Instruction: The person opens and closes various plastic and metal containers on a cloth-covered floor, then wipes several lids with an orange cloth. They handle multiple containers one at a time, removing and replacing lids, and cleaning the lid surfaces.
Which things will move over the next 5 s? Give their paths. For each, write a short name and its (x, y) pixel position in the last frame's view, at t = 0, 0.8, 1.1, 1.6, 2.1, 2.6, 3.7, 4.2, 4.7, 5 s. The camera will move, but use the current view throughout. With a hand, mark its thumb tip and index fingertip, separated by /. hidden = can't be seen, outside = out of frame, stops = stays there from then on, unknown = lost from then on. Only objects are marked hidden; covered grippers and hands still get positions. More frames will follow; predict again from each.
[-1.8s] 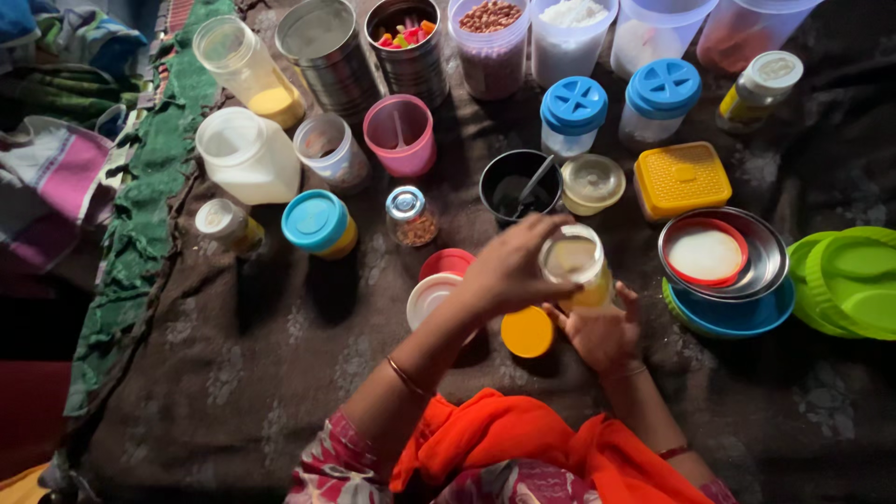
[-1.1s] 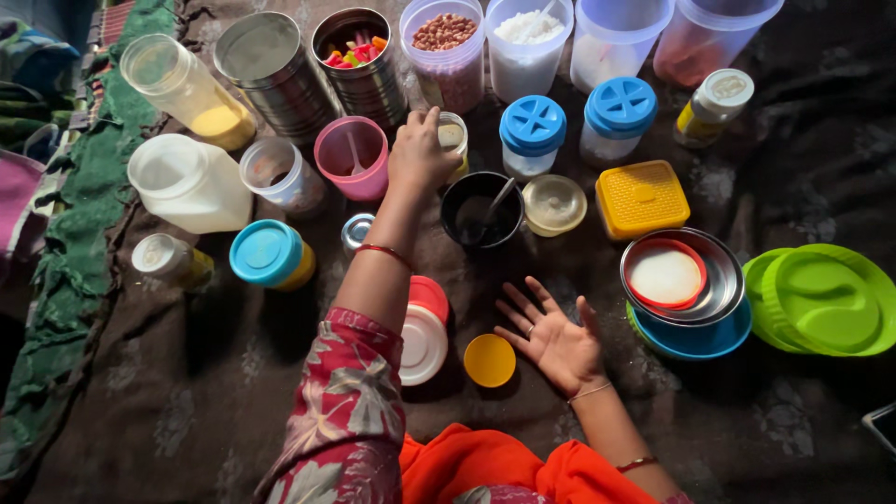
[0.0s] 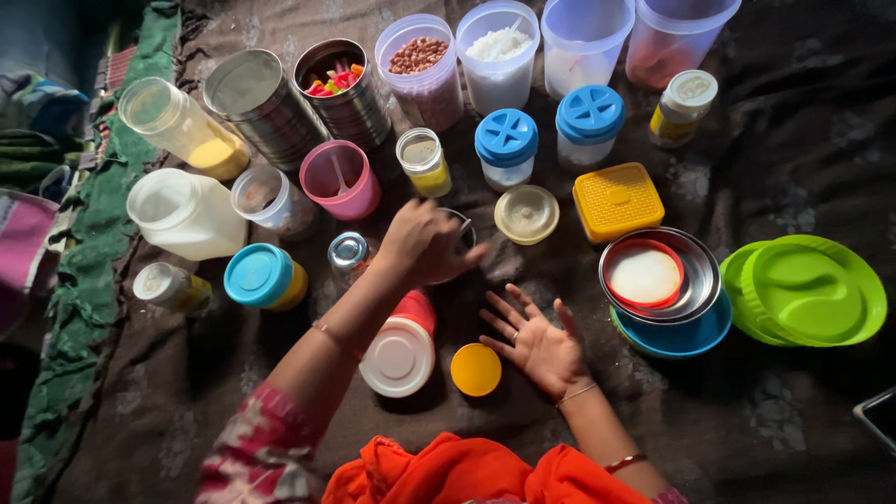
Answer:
small plastic tub of white powder with blue spoon: (507, 162) (511, 161) (539, 149) (540, 332) (547, 340) (533, 331) (520, 318) (532, 310) (545, 310) (541, 307)
blue cross-ribbed lid: (505, 136) (516, 144) (516, 158) (520, 324) (532, 331) (499, 318) (451, 341) (480, 358) stops
left hand: (479, 252)/(447, 239) (513, 183)/(513, 114) (530, 198)/(516, 121) (511, 373)/(546, 298) (544, 359)/(540, 295) (526, 310)/(481, 287) (475, 351)/(421, 301) (483, 337)/(490, 289) (501, 335)/(501, 284) (498, 337)/(500, 286)
right hand: (560, 300)/(507, 283) (560, 296)/(506, 283) (566, 296)/(509, 282) (576, 299)/(525, 284) (572, 305)/(526, 290) (563, 310)/(524, 291) (574, 298)/(522, 288) (572, 300)/(522, 283) (570, 296)/(532, 280) (573, 296)/(531, 282)

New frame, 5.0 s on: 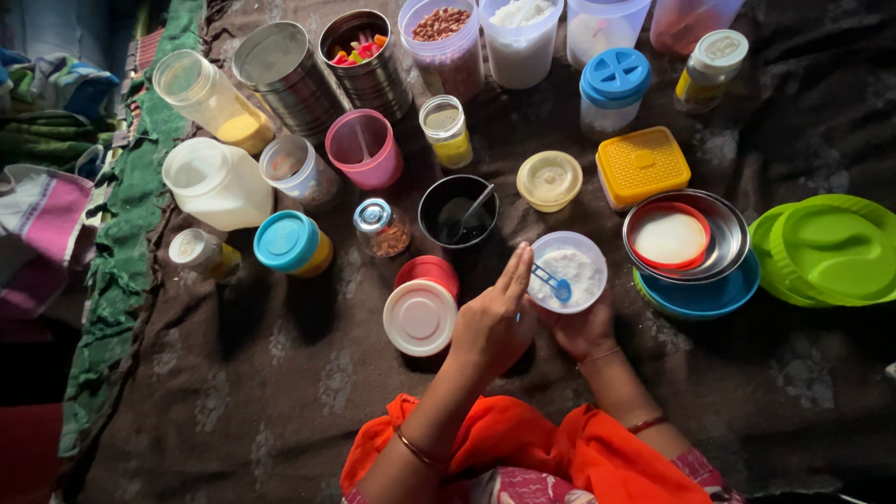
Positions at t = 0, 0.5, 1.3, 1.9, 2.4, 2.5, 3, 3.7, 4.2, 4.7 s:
small plastic tub of white powder with blue spoon: (566, 273) (566, 272) (544, 82) (540, 93) stops
small plastic tub of seeds with pink spoon: (610, 109) (610, 109) (610, 109) (610, 109) (610, 109) (610, 109) (610, 113) (581, 261) (585, 269) (574, 265)
blue cross-ribbed lid: (616, 76) (616, 76) (616, 76) (616, 76) (616, 76) (616, 76) (621, 88) (562, 248) (569, 255) (547, 245)
left hand: (523, 301)/(525, 249) (532, 304)/(542, 256) (551, 132)/(514, 49) (540, 119)/(515, 51) (600, 111)/(586, 23) (623, 110)/(616, 21) (614, 123)/(624, 41) (575, 294)/(582, 198) (588, 283)/(585, 217) (578, 242)/(537, 208)
right hand: (598, 265)/(555, 252) (601, 261)/(554, 249) (601, 251)/(568, 228) (604, 253)/(584, 224) (605, 250)/(583, 223) (607, 248)/(584, 224) (608, 243)/(584, 224) (608, 236)/(555, 230) (607, 241)/(564, 233) (608, 244)/(576, 229)

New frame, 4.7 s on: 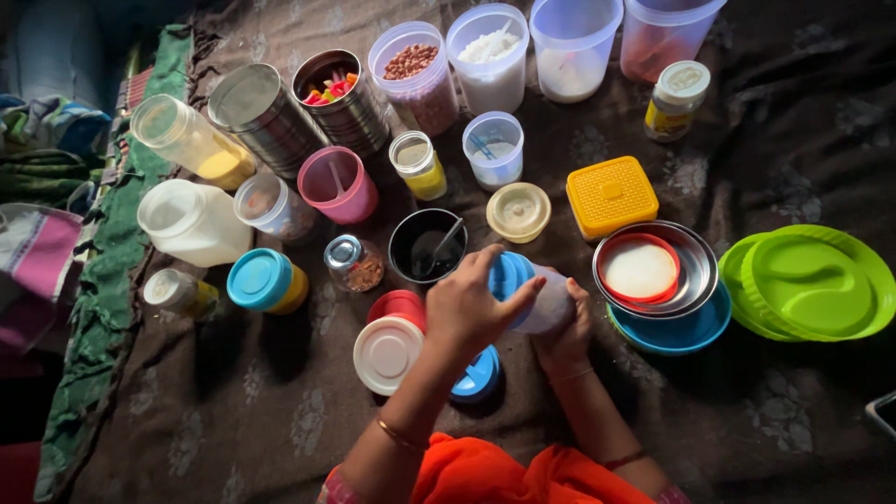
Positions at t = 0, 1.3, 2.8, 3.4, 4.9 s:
small plastic tub of seeds with pink spoon: (546, 301) (550, 293) (544, 278) (546, 283) (588, 127)
blue cross-ribbed lid: (510, 287) (515, 285) (489, 324) (486, 369) (486, 369)
left hand: (536, 286)/(499, 250) (510, 335)/(523, 247) (497, 370)/(479, 278) (543, 330)/(539, 234) (634, 127)/(628, 38)
right hand: (577, 281)/(546, 266) (577, 272)/(534, 259) (592, 272)/(549, 255) (589, 270)/(546, 255) (577, 270)/(538, 253)

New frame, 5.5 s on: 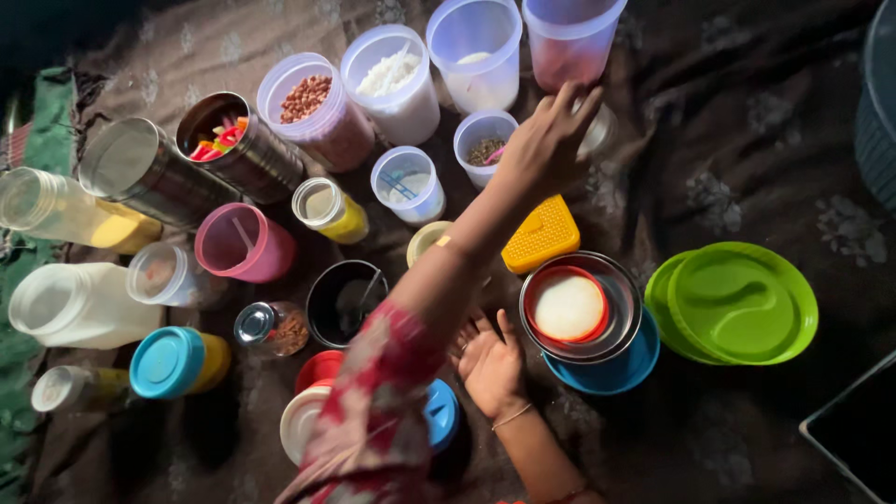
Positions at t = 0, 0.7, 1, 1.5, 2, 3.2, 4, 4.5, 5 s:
glass jar with yellow label: (592, 130) (424, 346) (454, 344) (458, 334) (454, 337) (474, 259) (590, 108) (579, 159) (579, 159)
white screw cap: (516, 203) (399, 363) (422, 360) (423, 341) (420, 351) (433, 396) stops
left hand: (584, 155)/(602, 84) (406, 401)/(391, 338) (429, 402)/(412, 332) (446, 359)/(404, 317) (424, 390)/(426, 316) (479, 287)/(465, 213) (597, 126)/(576, 70) (514, 270)/(516, 226) (288, 410)/(265, 384)
right hand: (503, 308)/(463, 295) (480, 318)/(430, 312) (482, 316)/(444, 316) (487, 314)/(460, 309) (485, 312)/(458, 303) (525, 306)/(469, 293) (507, 302)/(469, 287) (490, 303)/(461, 298) (458, 335)/(443, 317)

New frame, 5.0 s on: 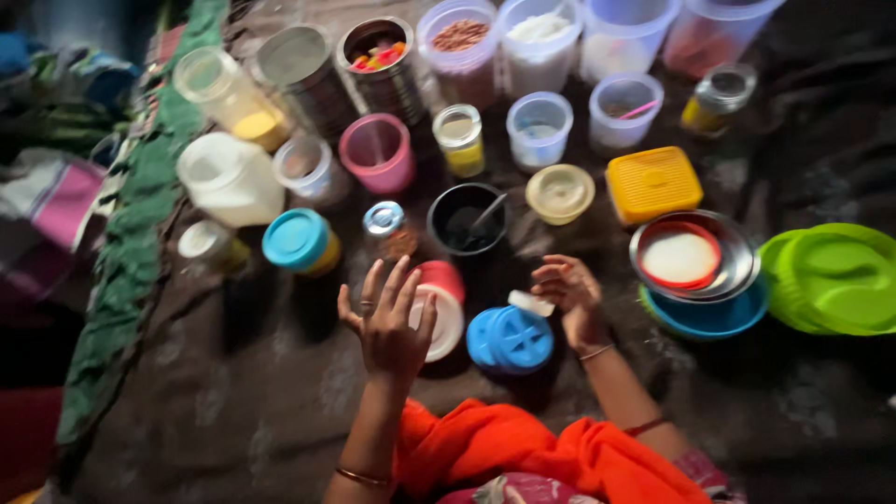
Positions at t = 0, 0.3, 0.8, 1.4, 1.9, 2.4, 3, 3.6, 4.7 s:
blue cross-ribbed lid: (521, 337) (521, 337) (521, 337) (521, 337) (521, 337) (521, 337) (569, 380) (676, 401) (676, 401)
small yellow-label jar of dark spice: (217, 248) (217, 248) (220, 249) (255, 306) (356, 352) (361, 350) (364, 345) (406, 348) (505, 356)
white screw cap: (199, 239) (199, 239) (211, 244) (248, 301) (344, 346) (351, 338) (356, 330) (404, 331) (490, 353)
stack of white and red lids: (437, 314) (437, 314) (437, 314) (437, 314) (418, 349) (455, 326) (511, 339) (592, 308) (591, 305)
left hand: (431, 297)/(417, 270) (349, 306)/(327, 284) (235, 250)/(187, 216) (270, 314)/(238, 277) (363, 359)/(333, 314) (372, 355)/(341, 310) (373, 346)/(344, 304) (420, 350)/(388, 306) (502, 382)/(476, 323)
right hand: (568, 269)/(549, 257) (576, 288)/(566, 278) (574, 319)/(569, 306) (551, 328)/(560, 304) (394, 381)/(386, 330) (403, 361)/(401, 328) (463, 371)/(458, 354) (542, 339)/(530, 316) (498, 379)/(501, 325)

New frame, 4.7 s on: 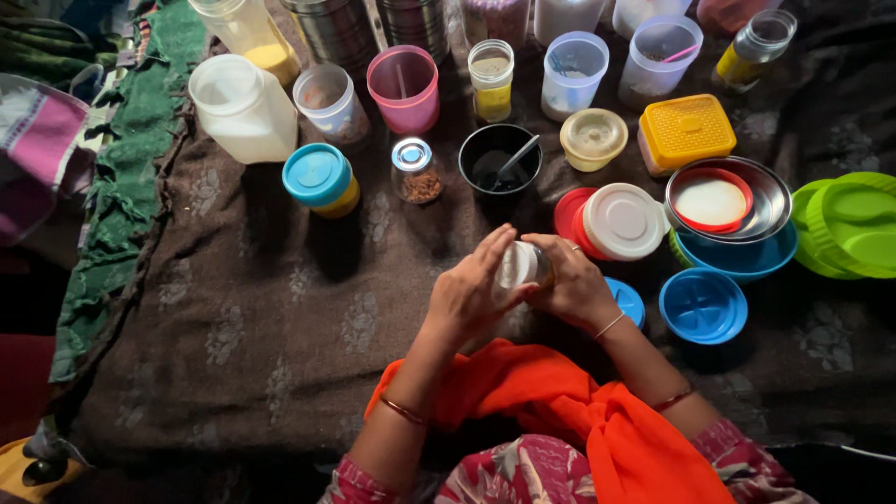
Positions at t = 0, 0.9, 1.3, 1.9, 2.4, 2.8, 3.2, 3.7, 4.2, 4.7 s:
small yellow-label jar of dark spice: (532, 267) (532, 270) (528, 268) (525, 265) (519, 266) (300, 182) (240, 196) (239, 199) (234, 193) (234, 193)
white screw cap: (515, 266) (515, 269) (510, 266) (484, 257) (491, 270) (496, 279) stops
yellow container with teal lid: (321, 179) (321, 179) (321, 179) (321, 179) (321, 179) (321, 179) (321, 179) (321, 179) (301, 184) (357, 234)
left hand: (531, 288)/(509, 230) (511, 288)/(519, 240) (509, 297)/(498, 235) (502, 268)/(472, 248) (527, 290)/(505, 228) (327, 202)/(254, 178) (261, 198)/(202, 179) (254, 195)/(191, 173) (349, 204)/(304, 150) (395, 256)/(365, 191)

